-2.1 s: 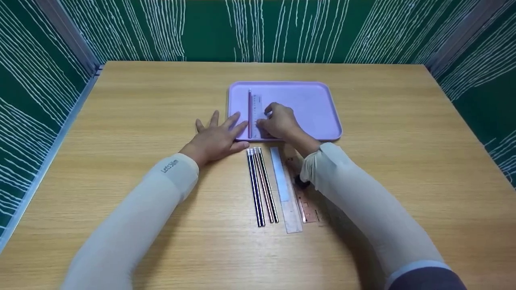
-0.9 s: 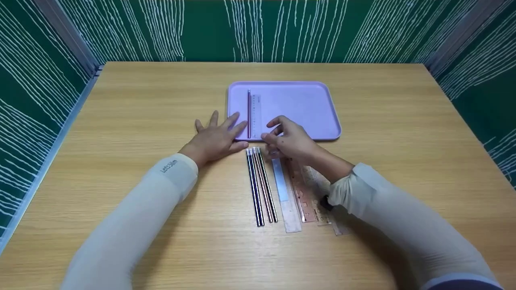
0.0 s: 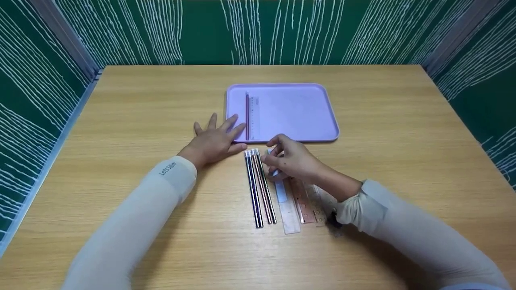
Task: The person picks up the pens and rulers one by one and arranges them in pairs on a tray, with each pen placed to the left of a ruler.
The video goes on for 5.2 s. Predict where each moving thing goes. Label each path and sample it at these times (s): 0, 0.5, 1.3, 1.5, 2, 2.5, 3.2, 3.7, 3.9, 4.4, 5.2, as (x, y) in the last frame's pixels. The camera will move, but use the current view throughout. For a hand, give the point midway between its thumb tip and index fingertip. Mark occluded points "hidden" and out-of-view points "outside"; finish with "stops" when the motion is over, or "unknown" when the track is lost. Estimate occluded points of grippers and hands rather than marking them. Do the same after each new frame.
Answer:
dark pencil with white tip: (266, 186) (266, 186) (267, 186) (267, 186) (269, 187) (269, 187) (272, 184) (274, 175) (273, 172) (275, 160) (277, 158)
right hand: (274, 151) (274, 160) (274, 170) (274, 171) (278, 172) (277, 172) (280, 167) (281, 162) (280, 161) (283, 155) (284, 157)

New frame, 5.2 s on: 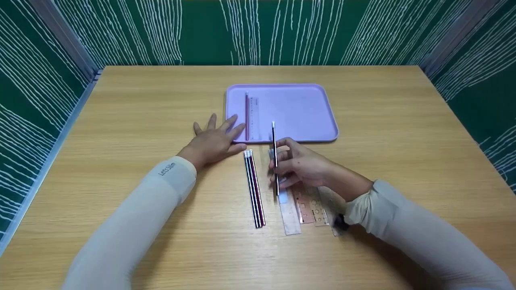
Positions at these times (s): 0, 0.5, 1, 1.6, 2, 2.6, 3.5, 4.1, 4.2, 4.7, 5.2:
dark pencil with white tip: (276, 159) (276, 153) (275, 144) (271, 132) (269, 122) (265, 110) (262, 111) (262, 114) stops
right hand: (283, 157) (284, 151) (283, 141) (280, 129) (278, 119) (276, 109) (273, 111) (271, 116) (271, 116) (270, 118) (275, 117)

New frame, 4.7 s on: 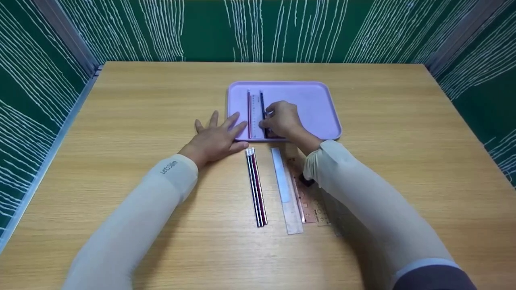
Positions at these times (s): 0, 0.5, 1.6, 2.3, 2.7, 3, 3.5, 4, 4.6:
right hand: (273, 116) (278, 115) (306, 125) (328, 141) (335, 149) (338, 155) (338, 168) (339, 178) (341, 181)

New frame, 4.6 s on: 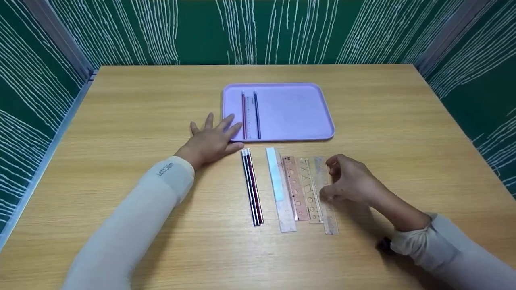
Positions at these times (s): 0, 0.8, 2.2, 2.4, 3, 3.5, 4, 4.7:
clear ruler with round holes: (325, 195) (323, 196) (323, 195) (323, 195) (325, 194) (324, 189) (323, 185) (321, 176)
right hand: (335, 178) (333, 180) (327, 172) (326, 171) (325, 168) (330, 159) (329, 164) (331, 165)

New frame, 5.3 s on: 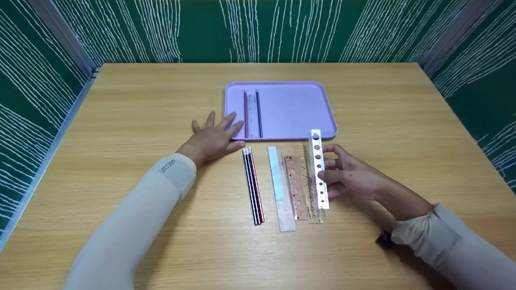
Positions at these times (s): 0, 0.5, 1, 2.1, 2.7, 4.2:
clear ruler with round holes: (319, 169) (308, 152) (297, 140) (277, 120) (271, 111) (268, 114)
right hand: (327, 162) (317, 145) (306, 132) (288, 112) (283, 102) (281, 113)

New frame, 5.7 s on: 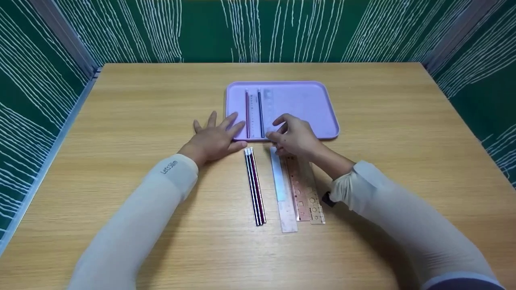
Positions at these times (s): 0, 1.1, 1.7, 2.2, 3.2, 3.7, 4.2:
red striped pencil with white tip: (258, 185) (258, 185) (257, 185) (259, 186) (263, 185) (265, 183) (269, 170)
right hand: (279, 128) (260, 156) (258, 169) (263, 174) (267, 171) (267, 172) (273, 163)

